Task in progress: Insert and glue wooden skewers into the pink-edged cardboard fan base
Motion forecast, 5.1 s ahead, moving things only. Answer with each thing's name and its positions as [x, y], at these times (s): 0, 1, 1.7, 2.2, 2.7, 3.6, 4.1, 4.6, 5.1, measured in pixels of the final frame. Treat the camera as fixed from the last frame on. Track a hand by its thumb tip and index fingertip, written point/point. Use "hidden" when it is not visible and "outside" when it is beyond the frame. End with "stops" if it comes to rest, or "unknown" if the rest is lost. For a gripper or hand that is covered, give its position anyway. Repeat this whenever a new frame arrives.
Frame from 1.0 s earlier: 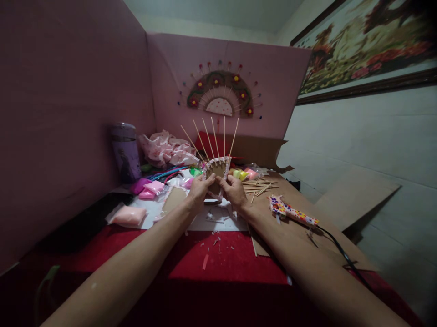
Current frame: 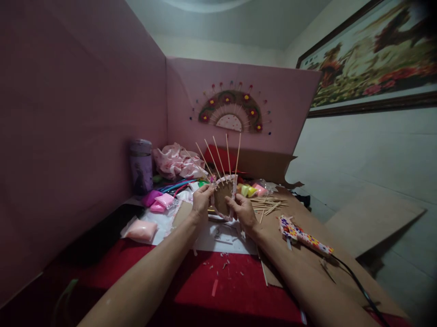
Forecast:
pink-edged cardboard fan base with skewers: [223, 195] [227, 205] [230, 204] [229, 205] [228, 205] [227, 192] [227, 193] [234, 195] [239, 200]
floral hot glue gun: [298, 234] [298, 234] [298, 234] [298, 234] [298, 234] [292, 230] [290, 227] [292, 202] [264, 195]
right hand: [225, 197]/[231, 204] [227, 195]/[225, 197] [229, 194]/[228, 195] [228, 195]/[228, 197] [229, 193]/[228, 195] [256, 177]/[257, 179] [300, 235]/[291, 227] [290, 214]/[288, 223] [256, 204]/[268, 222]

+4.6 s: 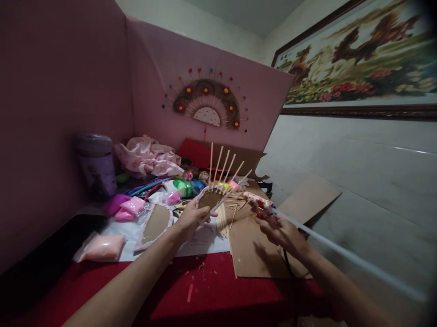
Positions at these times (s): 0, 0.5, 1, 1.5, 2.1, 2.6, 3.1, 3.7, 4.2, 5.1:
pink-edged cardboard fan base with skewers: [210, 200] [215, 205] [218, 206] stops
floral hot glue gun: [261, 205] [238, 203] [240, 201] [240, 200] [242, 201] [242, 201] [241, 201] [246, 201] [242, 202] [241, 205]
left hand: [215, 207]/[214, 194] [221, 212]/[223, 205] [222, 214]/[225, 205] [223, 214]/[225, 207] [224, 214]/[226, 207] [224, 214]/[226, 207] [224, 215]/[226, 206] [222, 215]/[226, 205] [223, 215]/[226, 206] [224, 214]/[227, 208]
right hand: [258, 216]/[256, 222] [231, 211]/[241, 228] [233, 206]/[241, 225] [232, 207]/[245, 224] [234, 207]/[246, 225] [233, 208]/[246, 226] [233, 208]/[245, 226] [237, 208]/[248, 228] [233, 208]/[244, 227] [232, 211]/[243, 231]

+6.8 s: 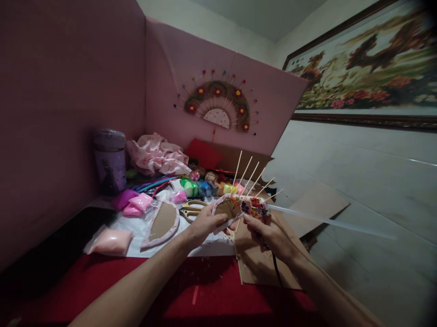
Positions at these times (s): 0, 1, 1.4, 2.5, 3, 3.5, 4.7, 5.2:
pink-edged cardboard fan base with skewers: [227, 210] [227, 210] [227, 210] [228, 214] [227, 214] [217, 201] [248, 195] [252, 195]
floral hot glue gun: [255, 207] [255, 207] [256, 207] [253, 208] [253, 207] [270, 218] hidden [267, 232]
left hand: [232, 216]/[234, 211] [231, 217]/[235, 208] [232, 218]/[236, 209] [233, 221]/[236, 213] [232, 221]/[236, 213] [220, 206]/[220, 200] [216, 211]/[221, 212] [223, 217]/[223, 216]
right hand: [244, 213]/[255, 234] [245, 212]/[255, 233] [245, 212]/[253, 232] [242, 212]/[252, 233] [244, 213]/[253, 233] [266, 222]/[267, 223] [251, 194]/[254, 202] [253, 195]/[255, 205]

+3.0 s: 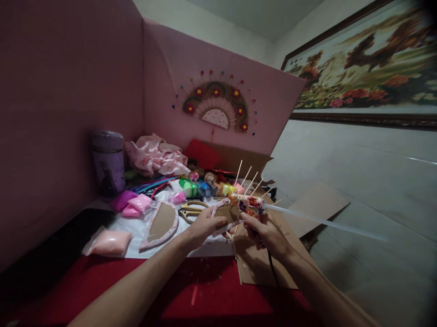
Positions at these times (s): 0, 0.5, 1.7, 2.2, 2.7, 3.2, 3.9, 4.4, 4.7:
pink-edged cardboard fan base with skewers: [226, 214] [216, 201] [247, 195] [251, 195] [248, 198] [228, 211] [223, 216] stops
floral hot glue gun: [251, 207] [270, 218] hidden [266, 233] stops
wooden skewer: hidden hidden hidden hidden [212, 202] [193, 185] [194, 186] [194, 186] [197, 189]
left hand: [231, 221]/[235, 213] [219, 206]/[219, 200] [216, 211]/[220, 212] [222, 217]/[223, 216] [215, 209]/[213, 212] [204, 185]/[199, 189] [212, 193]/[206, 196] [214, 195]/[209, 198] [216, 195]/[209, 198]
right hand: [242, 213]/[252, 233] [265, 222]/[266, 222] [249, 194]/[253, 202] [252, 195]/[254, 204] [251, 197]/[250, 209] [229, 210]/[232, 221] [224, 216]/[226, 223] stops

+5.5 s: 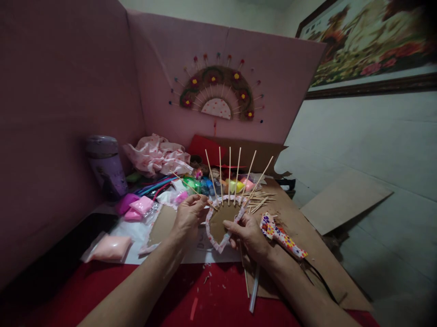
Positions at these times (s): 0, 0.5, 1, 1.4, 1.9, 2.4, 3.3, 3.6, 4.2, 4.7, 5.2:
pink-edged cardboard fan base with skewers: [223, 221] [223, 222] [223, 223] [223, 224] [223, 225] [222, 225] [218, 223] [221, 228] [222, 228] [221, 230] [220, 230]
right hand: [224, 221]/[228, 225] [223, 221]/[227, 227] [222, 223]/[227, 230] [221, 224]/[226, 230] [220, 226]/[227, 234] [221, 226]/[226, 233] [214, 218]/[212, 212] [216, 223]/[214, 212] [216, 223]/[214, 215] stops

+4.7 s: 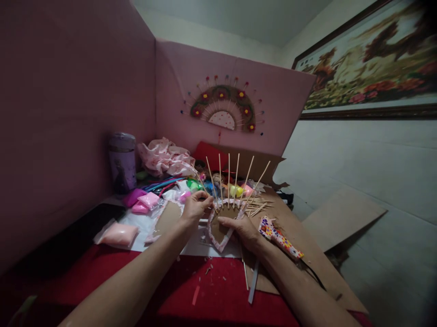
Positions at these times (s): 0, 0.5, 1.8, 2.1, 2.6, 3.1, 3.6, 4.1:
wooden skewer: [205, 191] [202, 186] [203, 184] [203, 185] [203, 185] [204, 184] [205, 183] [209, 182]
left hand: [218, 197]/[209, 201] [217, 197]/[208, 201] [218, 197]/[208, 200] [217, 198]/[207, 200] [217, 198]/[208, 200] [220, 194]/[212, 200] [219, 201]/[215, 196] [219, 211]/[218, 210]

